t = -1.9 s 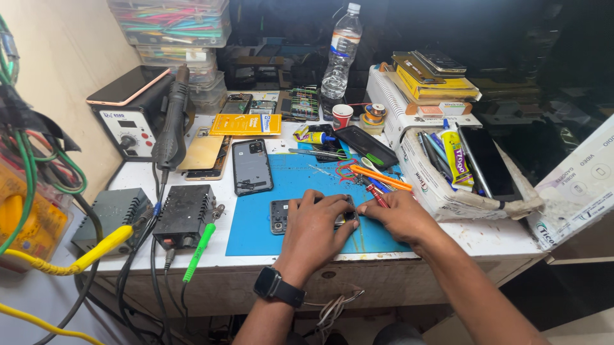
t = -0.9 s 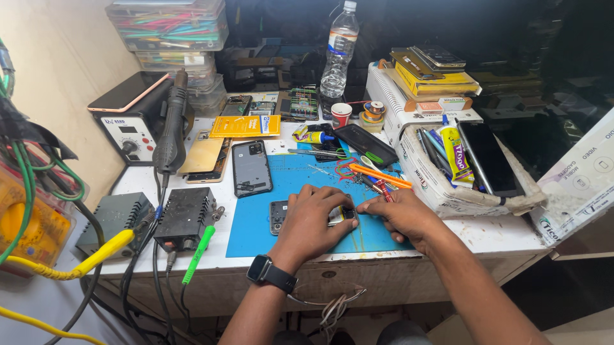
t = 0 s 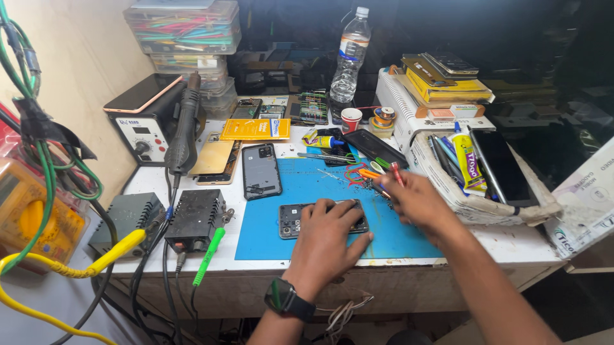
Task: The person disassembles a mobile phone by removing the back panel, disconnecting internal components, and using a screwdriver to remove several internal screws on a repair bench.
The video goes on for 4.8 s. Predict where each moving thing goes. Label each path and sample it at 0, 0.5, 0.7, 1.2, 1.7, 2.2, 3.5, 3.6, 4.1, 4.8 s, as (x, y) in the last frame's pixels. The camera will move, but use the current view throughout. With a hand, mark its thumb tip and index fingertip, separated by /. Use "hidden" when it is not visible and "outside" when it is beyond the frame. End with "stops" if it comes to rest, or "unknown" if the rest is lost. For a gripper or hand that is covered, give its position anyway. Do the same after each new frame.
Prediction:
red precision screwdriver: (398, 177) (316, 152) (302, 149) (262, 169) (299, 140) (380, 200) (373, 208) (373, 208) (379, 207) (404, 184)
right hand: (381, 182)/(372, 188) (311, 161)/(309, 156) (299, 159)/(298, 149) (264, 182)/(262, 172) (291, 150)/(294, 142) (371, 208)/(373, 202) (373, 217)/(371, 208) (372, 217)/(371, 208) (375, 214)/(371, 206) (398, 180)/(425, 163)

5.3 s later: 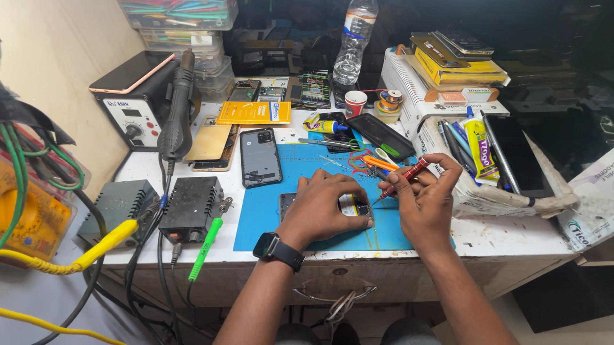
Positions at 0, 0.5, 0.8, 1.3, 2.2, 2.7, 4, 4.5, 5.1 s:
red precision screwdriver: (403, 178) (402, 179) (400, 180) (395, 181) (382, 180) (396, 178) (393, 179) (379, 177) (384, 176)
right hand: (394, 176)/(423, 159) (392, 177)/(421, 159) (391, 177)/(418, 160) (385, 180)/(412, 159) (372, 191)/(393, 160) (389, 182)/(416, 155) (384, 185)/(410, 160) (384, 180)/(393, 153) (382, 179)/(400, 155)

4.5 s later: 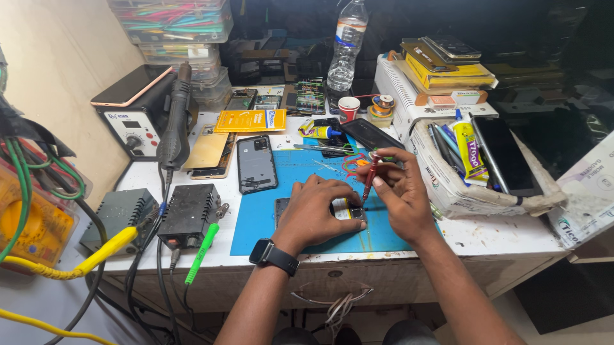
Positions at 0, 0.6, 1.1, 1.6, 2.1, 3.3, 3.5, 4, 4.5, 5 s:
red precision screwdriver: (369, 179) (374, 178) (397, 174) (397, 173) (390, 173) (241, 169) (241, 166) (297, 193) (301, 202) (315, 171)
left hand: (363, 231)/(357, 208) (365, 231)/(357, 208) (363, 233)/(353, 173) (318, 221)/(304, 196) (310, 220)/(297, 194) (308, 229)/(304, 220) (300, 230)/(300, 223) (252, 208)/(262, 207) (255, 206)/(262, 206) (282, 209)/(270, 205)
right hand: (374, 182)/(382, 156) (372, 181)/(389, 157) (393, 172)/(418, 153) (393, 172)/(419, 153) (385, 173)/(408, 153) (245, 178)/(244, 172) (244, 173)/(252, 167) (292, 205)/(296, 197) (299, 213)/(300, 207) (314, 172)/(330, 152)

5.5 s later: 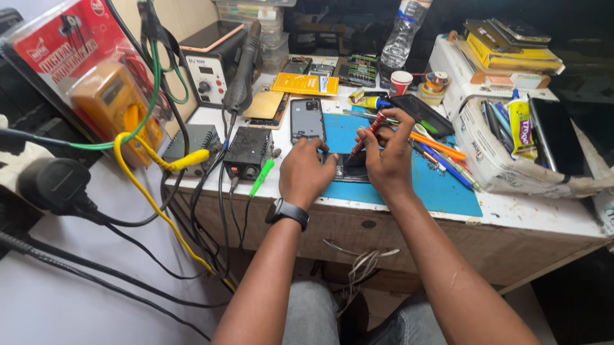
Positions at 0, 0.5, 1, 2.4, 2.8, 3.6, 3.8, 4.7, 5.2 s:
red precision screwdriver: (367, 134) (366, 134) (364, 134) (354, 134) (352, 134) (333, 106) (310, 117) (300, 126) (302, 125)
left hand: (335, 158)/(326, 151) (335, 156)/(326, 150) (334, 156)/(326, 151) (335, 157)/(326, 152) (335, 157)/(326, 151) (342, 167)/(330, 175) (350, 170)/(331, 178) (346, 165)/(330, 174) (347, 165)/(331, 175)
right hand: (362, 130)/(384, 114) (359, 129)/(381, 114) (359, 130)/(381, 115) (345, 145)/(362, 114) (346, 145)/(360, 115) (330, 112)/(332, 106) (310, 130)/(310, 122) (300, 141)/(302, 134) (302, 138)/(304, 130)

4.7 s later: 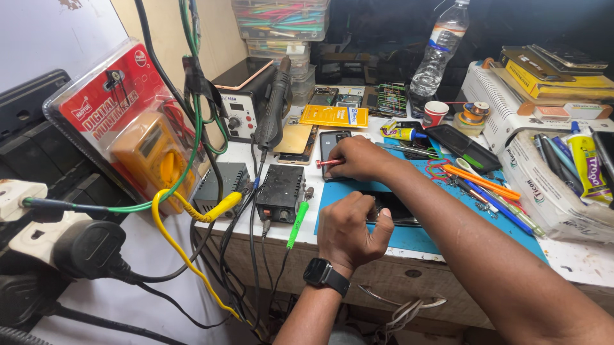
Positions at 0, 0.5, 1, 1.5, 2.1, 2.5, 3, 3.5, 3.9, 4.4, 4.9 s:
red precision screwdriver: (331, 162) (333, 161) (335, 152) (396, 196) (391, 209) (392, 208) (434, 185) (427, 193) (410, 195) (406, 195) (389, 190)
left hand: (388, 211)/(369, 220) (390, 212)/(371, 221) (374, 203)/(363, 213) (347, 178)/(354, 195) (350, 181)/(353, 195) (351, 180)/(354, 192) (369, 191)/(353, 196) (389, 204)/(353, 198) (387, 203)/(353, 197) (387, 202)/(353, 197) (381, 203)/(353, 196)
right hand: (331, 178)/(333, 169) (333, 174)/(334, 165) (336, 163)/(343, 156) (395, 209)/(393, 203) (389, 219)/(383, 214) (391, 213)/(385, 204) (417, 187)/(448, 164) (415, 195)/(450, 181) (396, 199)/(426, 180) (392, 202)/(421, 180) (383, 208)/(400, 171)

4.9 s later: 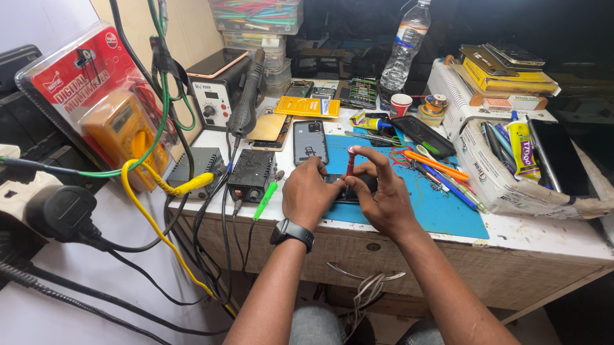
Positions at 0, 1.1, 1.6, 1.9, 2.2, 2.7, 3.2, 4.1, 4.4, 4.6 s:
red precision screwdriver: (350, 167) (353, 165) (357, 165) (345, 124) (309, 133) (298, 137) (334, 167) (335, 158) (360, 137) (357, 149)
left hand: (347, 182)/(322, 176) (327, 166)/(322, 174) (317, 164)/(320, 170) (331, 175)/(328, 188) (335, 177)/(328, 189) (318, 172)/(318, 185) (312, 171)/(317, 187) (311, 171)/(318, 188) (309, 165)/(317, 183) (309, 163)/(316, 178)
right hand: (346, 183)/(359, 149) (349, 179)/(362, 147) (345, 182)/(367, 148) (339, 135)/(338, 123) (312, 144)/(310, 138) (304, 143)/(310, 138) (333, 175)/(331, 171) (337, 162)/(332, 158) (358, 138)/(369, 120) (350, 149)/(375, 131)

